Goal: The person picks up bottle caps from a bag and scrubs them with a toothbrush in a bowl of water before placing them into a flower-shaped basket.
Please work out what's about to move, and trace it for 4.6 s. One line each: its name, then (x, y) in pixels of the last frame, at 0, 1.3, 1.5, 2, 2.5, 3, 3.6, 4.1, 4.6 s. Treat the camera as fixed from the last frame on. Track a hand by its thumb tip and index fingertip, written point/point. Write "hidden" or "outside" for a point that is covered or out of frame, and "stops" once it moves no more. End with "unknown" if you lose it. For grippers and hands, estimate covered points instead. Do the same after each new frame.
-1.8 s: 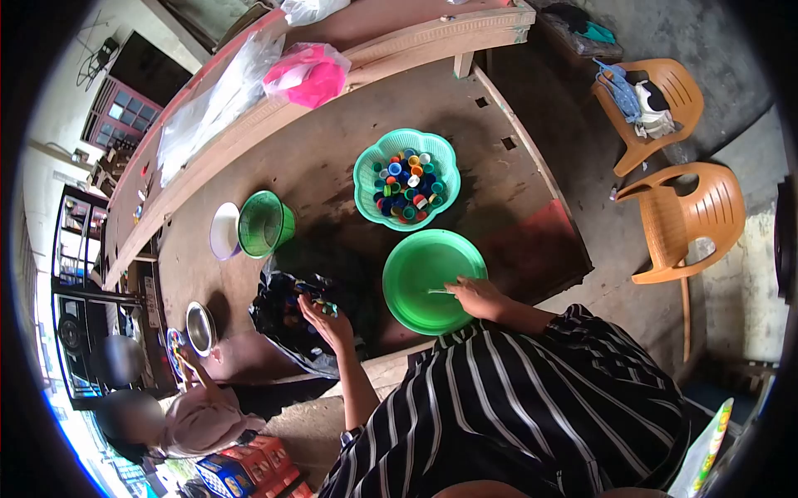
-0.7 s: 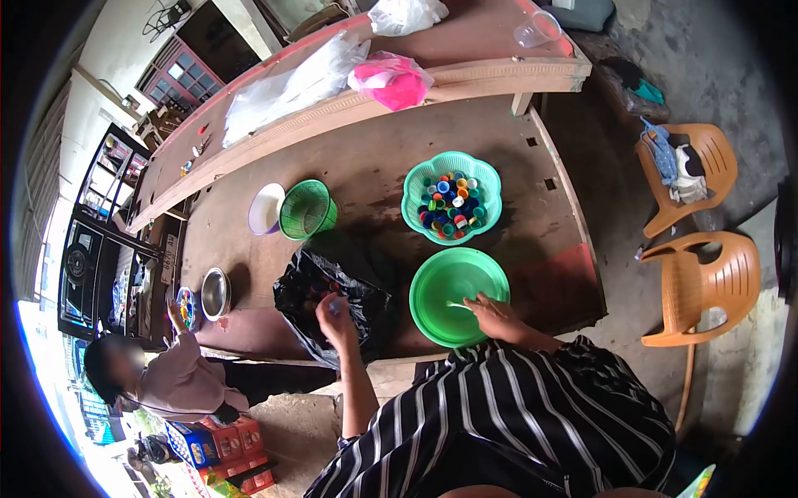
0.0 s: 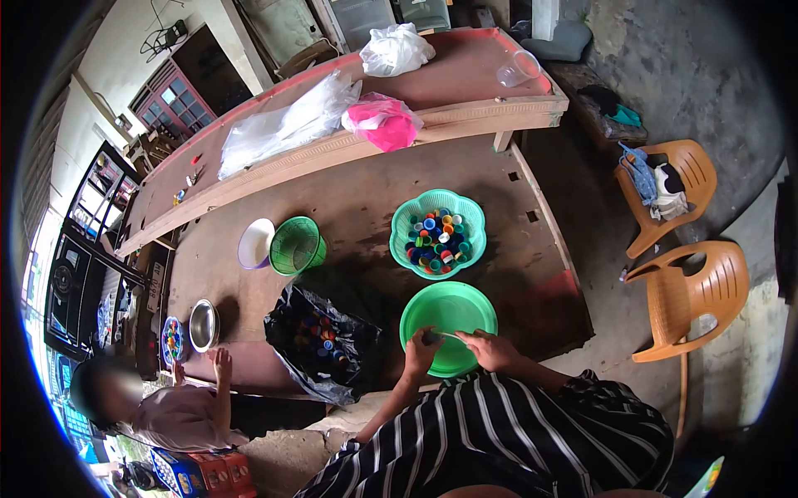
green and white toothbrush: (451, 335) (456, 316) (456, 322) (447, 318) (457, 310) (449, 315) (455, 325) (451, 326) (453, 319)
light blue bottle cap: (429, 337) (430, 333) (432, 334) (445, 324) (440, 326) (434, 319) (431, 324) (442, 329) (436, 332)
left hand: (442, 337)/(433, 325) (426, 315)/(432, 317) (423, 316)/(431, 317) (422, 313)/(432, 312) (423, 318)/(432, 319) (415, 314)/(423, 315) (430, 322)/(421, 315) (443, 328)/(430, 319) (435, 328)/(418, 316)
right hand: (469, 343)/(456, 327) (473, 329)/(463, 312) (470, 329)/(460, 314) (468, 329)/(456, 308) (477, 321)/(462, 303) (467, 328)/(455, 310) stops

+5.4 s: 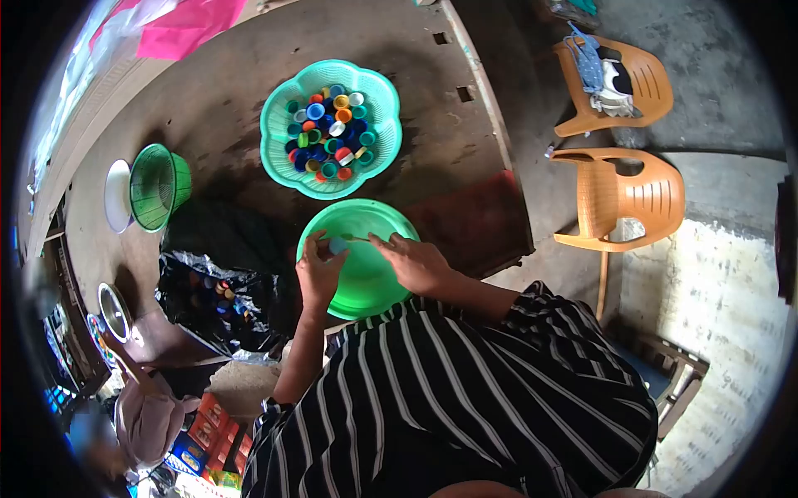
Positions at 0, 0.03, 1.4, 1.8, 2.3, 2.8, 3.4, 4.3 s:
green and white toothbrush: (364, 240) (366, 241) (438, 231) (445, 238) (448, 240) (445, 239) (442, 232) (447, 230)
light blue bottle cap: (337, 245) (336, 245) (372, 114) stops
left hand: (344, 249)/(326, 231) (344, 248)/(326, 229) (311, 301)/(299, 289) (318, 303)/(304, 288) (320, 304)/(307, 287) (320, 305)/(307, 290) (330, 305)/(314, 291) (229, 297)/(214, 286)
right hand: (395, 258)/(375, 234) (397, 259)/(378, 235) (442, 248)/(446, 226) (443, 250)/(446, 227) (442, 249)/(446, 229) (442, 249)/(445, 227) (444, 245)/(450, 226) (451, 246)/(458, 226)

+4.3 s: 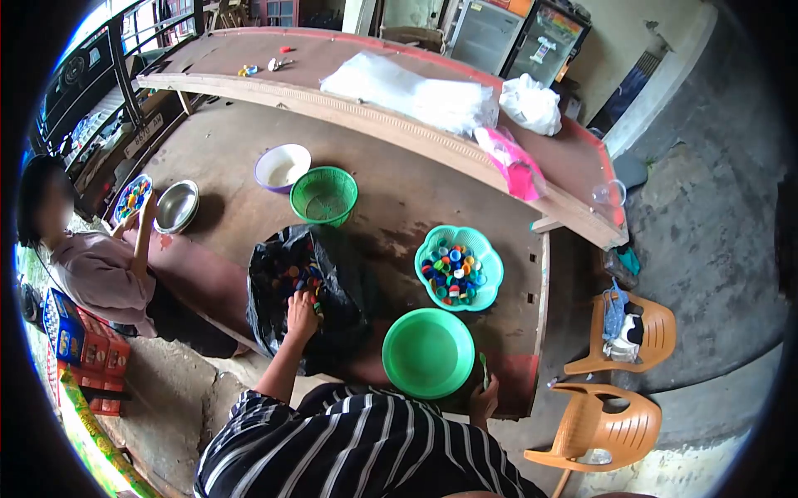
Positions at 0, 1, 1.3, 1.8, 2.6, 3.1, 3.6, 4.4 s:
green and white toothbrush: (485, 371) (485, 372) (485, 371) (470, 350) (432, 350) (435, 355) (444, 355) (448, 345)
orange bottle cap: hidden hidden hidden hidden hidden (312, 298) (430, 334) hidden
left hand: (312, 306)/(311, 290) (311, 291)/(310, 285) (310, 292)/(308, 287) (310, 290)/(306, 287) (308, 292)/(306, 289) (322, 298)/(315, 290) (431, 327)/(427, 327) (430, 345)/(424, 340)
right hand: (482, 382)/(493, 371) (481, 382)/(492, 372) (481, 381)/(491, 373) (469, 361)/(479, 344) (433, 366)/(434, 348) (437, 367)/(437, 350) (444, 369)/(447, 351) (453, 362)/(454, 343)

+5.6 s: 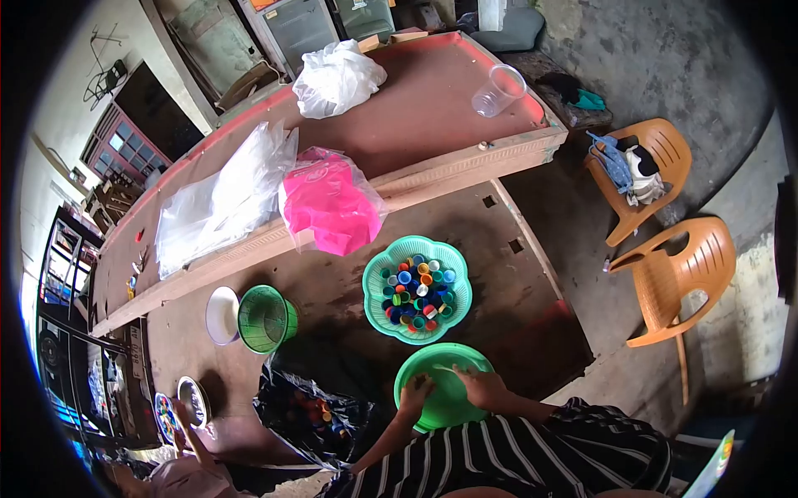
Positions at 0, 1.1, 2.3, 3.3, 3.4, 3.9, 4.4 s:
green and white toothbrush: (449, 370) (447, 393) (445, 399) (446, 394) (434, 399) (437, 387) (450, 383)
left hand: (429, 375)/(429, 372) (427, 385)/(434, 387) (438, 392)/(428, 383) (426, 394)/(418, 384) stops
right hand: (468, 383)/(456, 364) (465, 409)/(457, 389) (464, 403)/(451, 390) (460, 403)/(447, 390) (455, 404)/(442, 390) (456, 399)/(441, 384) (465, 394)/(455, 378)

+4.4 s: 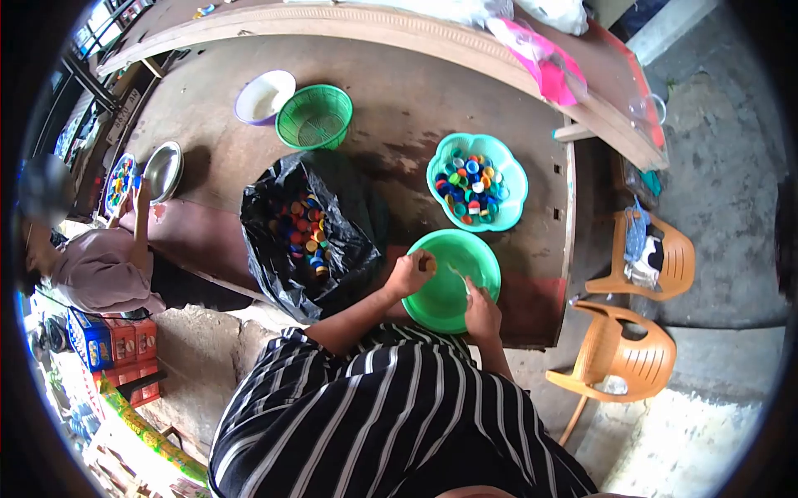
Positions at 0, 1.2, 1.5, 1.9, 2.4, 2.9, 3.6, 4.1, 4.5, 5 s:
green and white toothbrush: (463, 278) (462, 281) (458, 286) (472, 288) (480, 294) (466, 297) (462, 298) (460, 300) stops
left hand: (432, 269)/(430, 256) (440, 257)/(444, 260) (442, 259)/(444, 264) (444, 266)/(440, 268) (464, 244)/(466, 235) (418, 222)/(419, 208) (364, 235)/(358, 227) (315, 231)/(309, 221) (325, 229)/(305, 219) (384, 217)/(377, 204)
right hand: (470, 296)/(469, 276) (468, 304)/(472, 281) (466, 308)/(467, 286) (477, 308)/(479, 287) (486, 318)/(489, 299) (474, 316)/(476, 300) (470, 318)/(472, 302) unknown

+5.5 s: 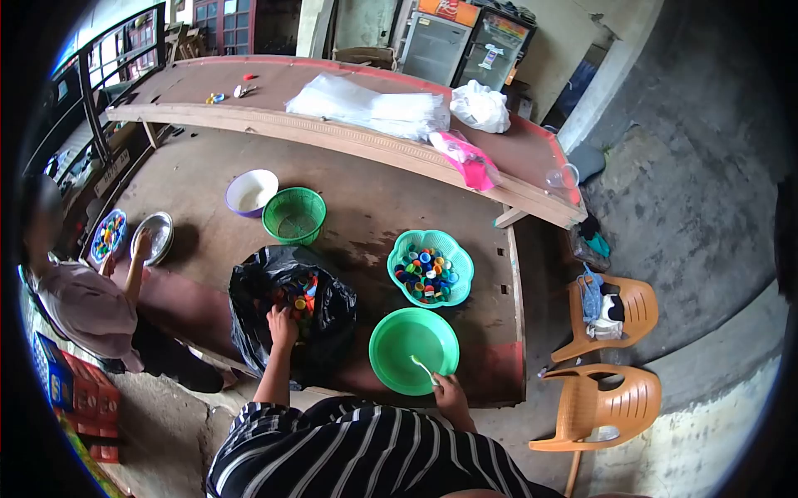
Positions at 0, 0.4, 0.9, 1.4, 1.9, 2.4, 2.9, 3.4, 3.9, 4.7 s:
green and white toothbrush: (425, 370) (442, 386) (452, 439) (426, 445) (404, 367) (405, 349) (423, 345) (434, 355) (430, 360) (425, 348)
dark bottle cap: hidden hidden hidden hidden hidden (369, 322) (394, 344) (411, 352) (404, 359) (394, 347)
left hand: (290, 313)/(289, 302) (295, 312)/(292, 306) (300, 313)/(296, 305) (300, 321)/(297, 312) (293, 307)/(289, 296) (373, 323)/(374, 313) (397, 335)/(402, 338) (406, 337)/(416, 347) (399, 341)/(407, 352) (408, 349)/(399, 338)
right hand: (435, 384)/(435, 371) (447, 403)/(450, 391) (452, 456)/(457, 445) (427, 460)/(432, 450) (406, 388)/(412, 373) (411, 363)/(416, 353) (431, 360)/(432, 347) (442, 369)/(441, 351) (444, 368)/(437, 354) (440, 350)/(440, 346)

